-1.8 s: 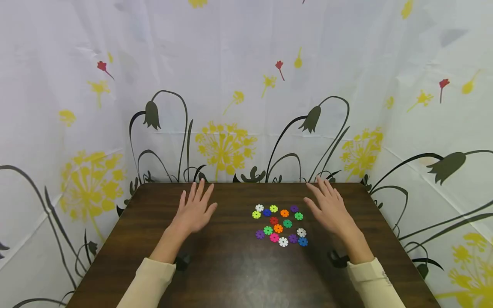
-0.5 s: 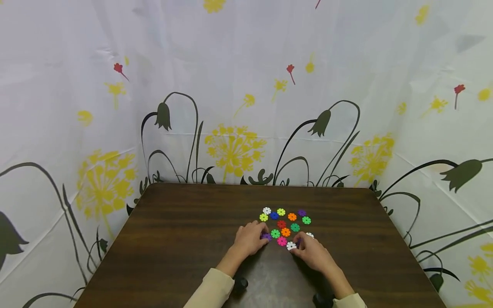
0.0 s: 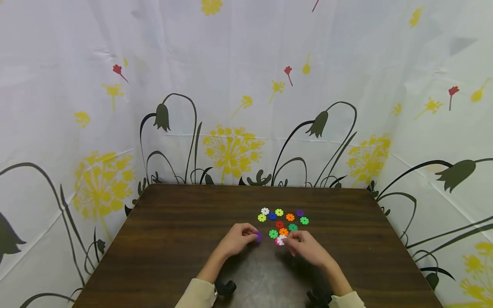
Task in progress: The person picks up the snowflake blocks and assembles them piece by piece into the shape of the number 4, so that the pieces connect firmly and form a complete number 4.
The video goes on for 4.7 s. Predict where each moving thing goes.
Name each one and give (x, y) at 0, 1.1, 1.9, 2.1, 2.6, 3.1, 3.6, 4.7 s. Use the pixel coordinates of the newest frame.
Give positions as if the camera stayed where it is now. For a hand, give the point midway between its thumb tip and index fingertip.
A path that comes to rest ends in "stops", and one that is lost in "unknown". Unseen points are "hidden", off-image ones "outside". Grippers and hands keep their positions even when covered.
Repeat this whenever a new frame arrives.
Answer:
purple snowflake block: (259, 236) (257, 228) (260, 223) (259, 220) (232, 206) (205, 197) (210, 201) (226, 209)
white snowflake block: (282, 240) (266, 227) (267, 222) (266, 220) (238, 206) (210, 196) (216, 199) (235, 211)
pink snowflake block: (278, 242) (278, 242) (278, 242) (278, 242) (278, 242) (278, 242) (278, 237) (251, 208)
left hand: (249, 233) (247, 227) (251, 223) (251, 221) (224, 207) (196, 198) (201, 201) (219, 211)
right hand: (274, 242) (260, 229) (261, 225) (259, 224) (265, 227) (267, 239) (271, 234) (244, 208)

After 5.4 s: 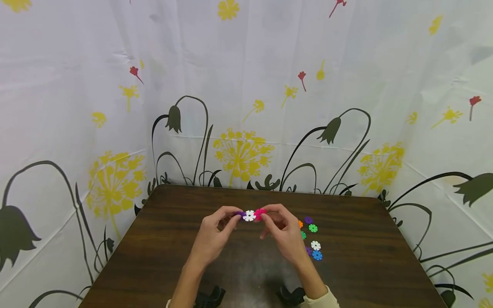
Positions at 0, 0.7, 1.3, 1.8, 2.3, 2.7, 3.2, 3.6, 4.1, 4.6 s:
purple snowflake block: (241, 214) (244, 213) (232, 207) (222, 203) (234, 206) (238, 211) (243, 216) (246, 218) (248, 219) (252, 220)
white snowflake block: (249, 216) (250, 215) (231, 206) (220, 194) (233, 197) (246, 204) (249, 214) (253, 215) (254, 217) (257, 219)
pink snowflake block: (260, 214) (259, 212) (238, 202) (220, 184) (233, 189) (249, 199) (258, 212) (263, 214) (264, 216) (267, 218)
light green snowflake block: (279, 240) (279, 240) (279, 240) (279, 240) (280, 240) (278, 237) (279, 221) (278, 213) stops
left hand: (232, 215) (237, 214) (220, 206) (214, 191) (227, 195) (242, 204) (249, 212) (253, 214) (254, 216) (257, 217)
right hand: (252, 214) (251, 212) (273, 226) (272, 237) (273, 240) (271, 238) (274, 222) (271, 212) stops

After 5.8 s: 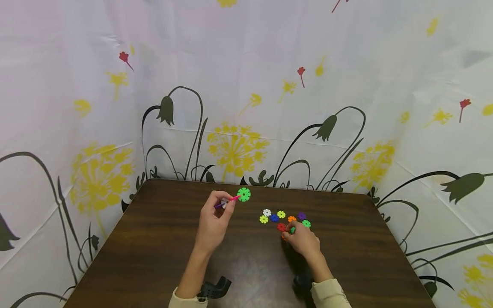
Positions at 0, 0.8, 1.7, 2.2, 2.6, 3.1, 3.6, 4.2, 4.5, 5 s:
purple snowflake block: (218, 205) (215, 204) (218, 216) (221, 216) (225, 217) (227, 218) (228, 218) (221, 219) stops
white snowflake block: (224, 203) (222, 201) (226, 211) (229, 212) (233, 213) (233, 216) (235, 216) (228, 217) stops
pink snowflake block: (234, 198) (232, 198) (236, 209) (240, 210) (245, 210) (246, 212) (247, 213) (238, 215) stops
light green snowflake block: (243, 194) (241, 194) (246, 206) (250, 207) (254, 208) (255, 210) (256, 211) (248, 213) stops
orange snowflake block: hidden (284, 231) (280, 196) (265, 201) (265, 204) (265, 206) (264, 209) (257, 210) stops
left hand: (225, 200) (220, 198) (224, 206) (229, 211) (234, 210) (236, 212) (236, 213) (229, 215) (225, 216) (224, 213)
right hand: (275, 231) (274, 229) (271, 196) (257, 201) (257, 204) (256, 207) (255, 210) (276, 214) (275, 225) (273, 225)

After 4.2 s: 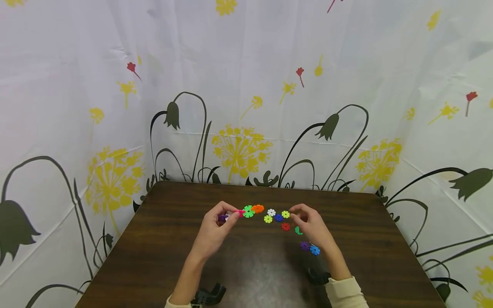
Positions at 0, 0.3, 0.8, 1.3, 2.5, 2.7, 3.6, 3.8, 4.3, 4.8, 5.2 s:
purple snowflake block: (222, 217) (218, 218) (219, 219) (223, 222) (226, 224) (227, 224) (227, 226) (226, 227) (229, 229) stops
white snowflake block: (229, 215) (225, 217) (228, 215) (232, 219) (232, 222) (233, 222) (233, 225) (232, 225) (235, 226) stops
pink snowflake block: (239, 213) (236, 212) (237, 213) (241, 217) (242, 218) (243, 218) (244, 222) (243, 222) (245, 224) stops
light green snowflake block: (248, 211) (245, 210) (246, 209) (250, 213) (251, 215) (252, 215) (252, 219) (252, 220) (254, 222) stops
orange snowflake block: (258, 209) (255, 206) (255, 207) (260, 212) (261, 211) (261, 212) (262, 216) (261, 216) (263, 219) stops
red snowflake block: (286, 227) (286, 227) (285, 226) (285, 227) (284, 205) (278, 207) (274, 213) (273, 215) (273, 217) (282, 211) (278, 216)
left hand: (230, 213) (226, 214) (225, 211) (230, 215) (232, 218) (233, 219) (234, 222) (233, 222) (235, 224) stops
right hand: (279, 213) (278, 225) (277, 224) (277, 226) (276, 207) (272, 210) (267, 215) (267, 216) (266, 218) (275, 213) (270, 217)

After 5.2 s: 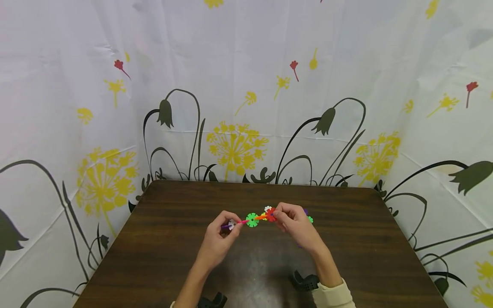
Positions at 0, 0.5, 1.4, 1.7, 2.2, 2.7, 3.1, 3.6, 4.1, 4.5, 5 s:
purple snowflake block: (225, 226) (229, 221) (211, 204) (211, 207) (205, 201) (208, 203) (216, 205) (218, 206) (217, 208) (220, 207) (221, 206)
white snowflake block: (232, 224) (237, 218) hidden hidden hidden hidden hidden hidden hidden hidden (227, 201)
pink snowflake block: (243, 222) (246, 216) (225, 194) (218, 192) (219, 192) (223, 195) (231, 199) (234, 201) (235, 204) (237, 201) (232, 194)
light green snowflake block: (252, 220) (255, 214) (232, 191) (222, 185) (226, 189) (231, 193) (238, 196) (241, 198) (241, 201) (244, 198) (237, 187)
orange snowflake block: (261, 217) (263, 211) (239, 185) (227, 178) (234, 183) (239, 188) (246, 192) (249, 194) (249, 197) (251, 193) (243, 179)
red snowflake block: (272, 215) (271, 210) (246, 181) (232, 171) (241, 178) (247, 185) (254, 189) (257, 191) (257, 194) (259, 190) (249, 172)
yellow snowflake block: (265, 217) (265, 217) (265, 217) (262, 217) (264, 220) (264, 190) (264, 183) (261, 186) (259, 188) (264, 184) (250, 164)
left hand: (232, 222) (237, 216) (218, 196) (208, 192) (211, 193) (215, 196) (221, 198) (224, 200) stops
right hand: (265, 216) (265, 213) (253, 216) (254, 219) (257, 218) (259, 191) (260, 184) (257, 187) (254, 189) (261, 184) (264, 212)

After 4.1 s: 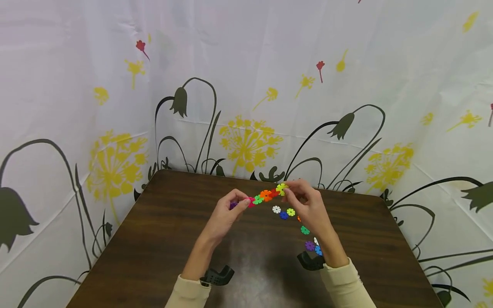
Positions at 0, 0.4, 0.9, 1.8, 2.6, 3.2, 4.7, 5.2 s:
purple snowflake block: (233, 205) (236, 205) (238, 203) (251, 208) (256, 208) (259, 205) (256, 206) (251, 202)
white snowflake block: hidden hidden (244, 199) (256, 202) (257, 203) (259, 201) (258, 202) (253, 198)
pink snowflake block: (251, 202) (254, 200) (250, 192) (260, 194) (258, 195) (259, 192) (258, 196) (251, 192)
light green snowflake block: (258, 199) (261, 197) (256, 186) (265, 185) (258, 187) (259, 185) (258, 190) (249, 186)
orange snowflake block: (267, 196) (269, 193) (263, 177) (269, 176) (258, 178) (258, 177) (257, 183) (245, 179)
red snowflake block: (274, 193) (278, 190) (269, 171) (274, 168) (257, 169) (256, 168) (255, 177) (242, 172)
yellow snowflake block: (282, 189) (286, 185) (275, 163) (278, 159) (258, 161) (254, 158) (254, 171) (237, 164)
dark blue snowflake block: (284, 215) (284, 215) (284, 215) (281, 222) (286, 199) (278, 197) (267, 202) (263, 196)
left hand: (240, 200) (243, 199) (243, 197) (252, 204) (255, 210) (256, 207) (254, 208) (251, 204)
right hand: (274, 189) (280, 184) (273, 211) (273, 218) (278, 200) (269, 198) (257, 203) (272, 207)

